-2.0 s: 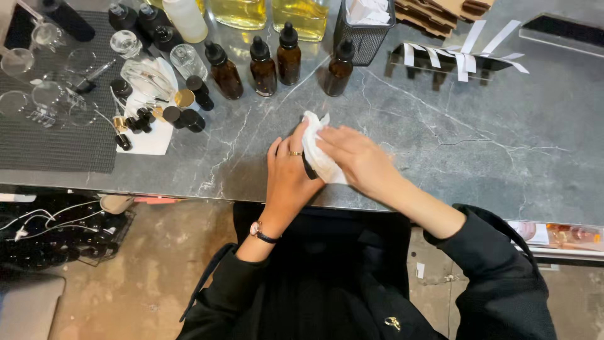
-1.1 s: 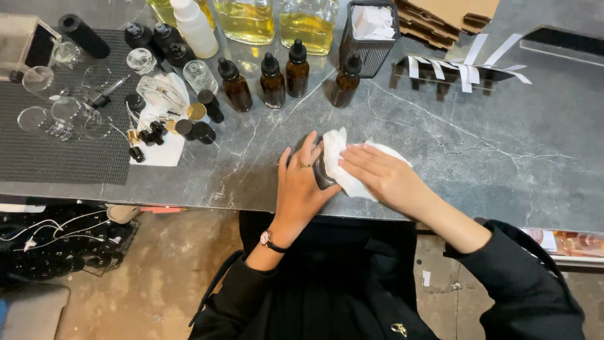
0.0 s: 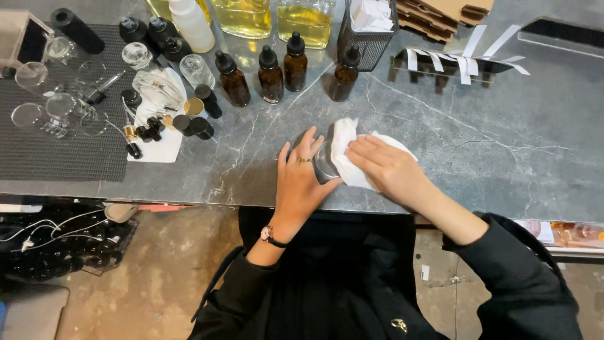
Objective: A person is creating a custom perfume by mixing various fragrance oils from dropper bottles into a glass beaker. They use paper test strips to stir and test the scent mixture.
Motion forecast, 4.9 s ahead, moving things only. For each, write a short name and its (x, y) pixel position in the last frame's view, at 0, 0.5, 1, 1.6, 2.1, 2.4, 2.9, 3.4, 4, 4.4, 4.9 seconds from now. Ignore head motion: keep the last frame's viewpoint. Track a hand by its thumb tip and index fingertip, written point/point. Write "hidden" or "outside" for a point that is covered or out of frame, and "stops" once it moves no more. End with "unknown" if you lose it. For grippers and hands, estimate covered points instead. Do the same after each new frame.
white paper tissue: (351, 159) (347, 177) (401, 147) (409, 156) stops
white paper test strip: hidden hidden hidden hidden hidden hidden (366, 17) (365, 10) (365, 14) (366, 16) (383, 9)
left hand: (341, 186)/(320, 136) (337, 182)/(315, 131) (342, 186)/(320, 132) (339, 174)/(316, 133) stops
right hand: (361, 166)/(345, 157) (361, 187)/(342, 180) (420, 150)/(408, 140) (370, 12)/(365, 9) (370, 7)/(366, 10) (364, 3)/(370, 3) (380, 5)/(374, 3) (370, 13)/(367, 5) (393, 6)/(385, 8) outside (409, 9)/outside

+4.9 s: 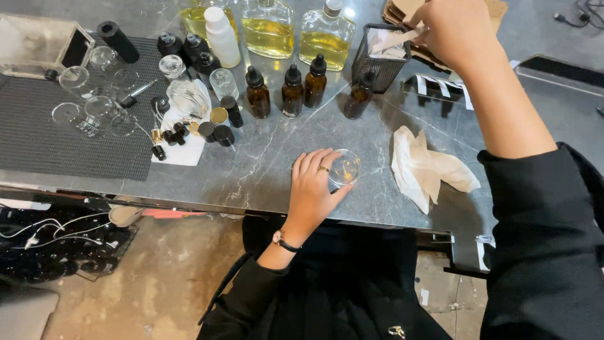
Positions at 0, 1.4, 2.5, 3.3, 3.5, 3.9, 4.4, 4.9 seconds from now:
white paper test strip: (396, 40) (303, 172) (298, 170) (310, 166) (320, 176) (316, 170) (302, 164) (301, 164)
amber glass bottle: (314, 88) (314, 88) (312, 94) (331, 164) (335, 172) (330, 167) (316, 162) (315, 163)
black-capped glass dropper: (318, 64) (318, 64) (316, 71) (362, 150) (368, 159) (386, 154) (406, 154) (401, 157)
left hand: (353, 185)/(340, 154) (305, 162)/(325, 163) (312, 170)/(320, 170) (343, 181)/(316, 146) (346, 188)/(333, 158) (332, 179)/(326, 157) (315, 174)/(308, 153) (319, 171)/(308, 152)
right hand: (420, 41)/(413, 22) (344, 162)/(343, 157) (318, 83)/(308, 48) (350, 156)/(348, 143) (363, 171)/(355, 147) (397, 153)/(392, 148) (422, 149)/(415, 148) (415, 149)/(410, 150)

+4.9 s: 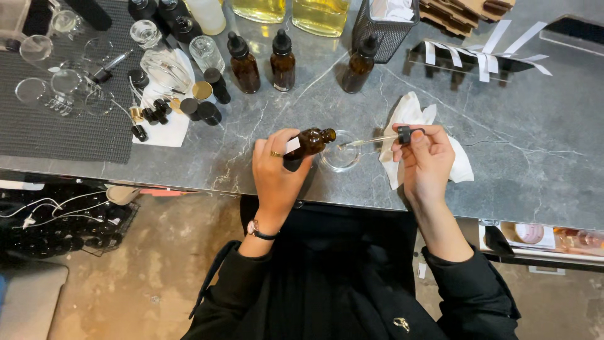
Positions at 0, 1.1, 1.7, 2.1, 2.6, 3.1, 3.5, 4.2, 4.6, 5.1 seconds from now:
white paper test strip: (292, 145) (288, 142) (235, 71) (239, 83) (298, 176) (305, 179) (300, 169) (289, 160) stops
amber glass bottle: (308, 144) (302, 140) (315, 87) (316, 80) stops
amber glass bottle: (245, 73) (245, 73) (244, 72) (250, 75) (310, 145) (317, 145) (309, 145) (298, 140) stops
black-capped glass dropper: (402, 136) (317, 120) (321, 61) stops
black-capped glass dropper: (237, 44) (237, 44) (237, 43) (245, 46) (358, 147) (365, 149) (396, 146) (396, 154) stops
left hand: (312, 153)/(298, 133) (311, 152)/(295, 129) (257, 78)/(222, 46) (262, 87)/(237, 64) (305, 149)/(307, 128) (305, 150)/(315, 134) (299, 149)/(305, 130) (295, 152)/(292, 127) stops
right hand: (418, 128)/(412, 129) (299, 153)/(315, 89) (313, 93)/(324, 38) (314, 82)/(324, 40) (362, 150)/(362, 136) (373, 149)/(375, 140) (409, 146)/(407, 137) (409, 153)/(407, 148) stops

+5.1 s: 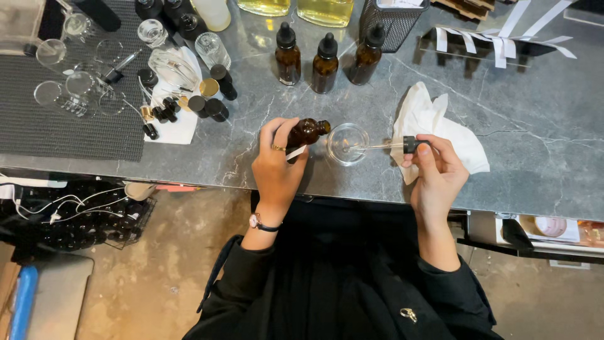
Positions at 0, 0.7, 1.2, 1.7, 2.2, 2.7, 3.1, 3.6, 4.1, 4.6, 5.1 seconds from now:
white paper test strip: (295, 153) (299, 153) (299, 154) (298, 153) (291, 131) (252, 71) (323, 142) (333, 178) (309, 165) (289, 159) (289, 159)
amber glass bottle: (304, 133) (306, 133) (307, 133) (306, 133) (297, 121) (259, 67) (261, 71) stops
amber glass bottle: (364, 64) (364, 64) (364, 64) (364, 64) (364, 64) (366, 59) (361, 122) (355, 148) (320, 141) (300, 138) (299, 138)
black-capped glass dropper: (409, 144) (408, 123) (394, 117) (402, 115) (310, 105) (255, 42) stops
black-capped glass dropper: (376, 36) (376, 36) (376, 36) (376, 36) (376, 36) (375, 31) (407, 93) (401, 142) (425, 133) (412, 145) (412, 144)
left hand: (303, 144)/(298, 120) (306, 147)/(298, 121) (306, 147)/(301, 120) (306, 145)/(300, 120) (309, 130)/(295, 102) (274, 79)/(252, 56) (354, 145)/(331, 92) (348, 155)/(348, 129) (316, 153)/(313, 130) (308, 147)/(293, 126) (308, 144)/(291, 126)
right hand: (422, 143)/(418, 137) (423, 123)/(420, 115) (410, 113)/(406, 106) (416, 112)/(411, 105) (337, 105)/(333, 77) (356, 66)/(384, 4) (367, 130)/(387, 51) (405, 137)/(404, 125) (440, 130)/(444, 123) (425, 141)/(428, 137) (424, 140)/(427, 137)

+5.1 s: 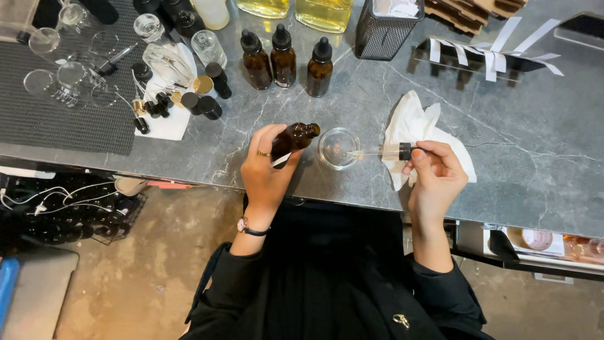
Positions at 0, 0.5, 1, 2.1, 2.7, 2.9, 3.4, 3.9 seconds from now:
white paper test strip: (281, 160) (287, 167) (285, 167) (274, 151) (342, 200) (344, 202) (382, 142) (365, 161)
amber glass bottle: (292, 139) (300, 145) (296, 144) (351, 71) stops
black-capped glass dropper: (404, 151) (399, 139) (318, 133) (360, 45) stops
left hand: (301, 145)/(285, 126) (301, 154)/(293, 133) (302, 155)/(290, 133) (281, 148)/(300, 128) (353, 215)/(374, 190) (358, 216)/(377, 193) (356, 185)/(322, 120) (345, 177)/(328, 130)
right hand: (416, 147)/(419, 145) (415, 136)/(420, 133) (311, 151)/(327, 104) (338, 82)/(387, 16) (349, 208)/(341, 195) (359, 201)/(350, 195) (391, 156)/(395, 146) (380, 173)/(373, 166)

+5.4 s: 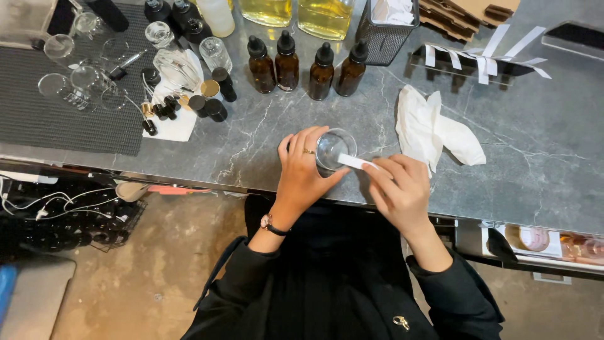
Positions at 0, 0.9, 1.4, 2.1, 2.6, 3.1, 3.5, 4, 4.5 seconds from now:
white paper test strip: (357, 162) (353, 151) (347, 146) (345, 157) (347, 157) (341, 165) (344, 164) (346, 165) (355, 152)
right hand: (370, 172)/(362, 167) (370, 164)/(362, 158) (368, 158)/(358, 151) (361, 169)/(353, 164) (362, 171)/(353, 166) (362, 171)/(354, 166) (364, 169)/(356, 167) (366, 175)/(355, 169) (372, 164)/(364, 159)

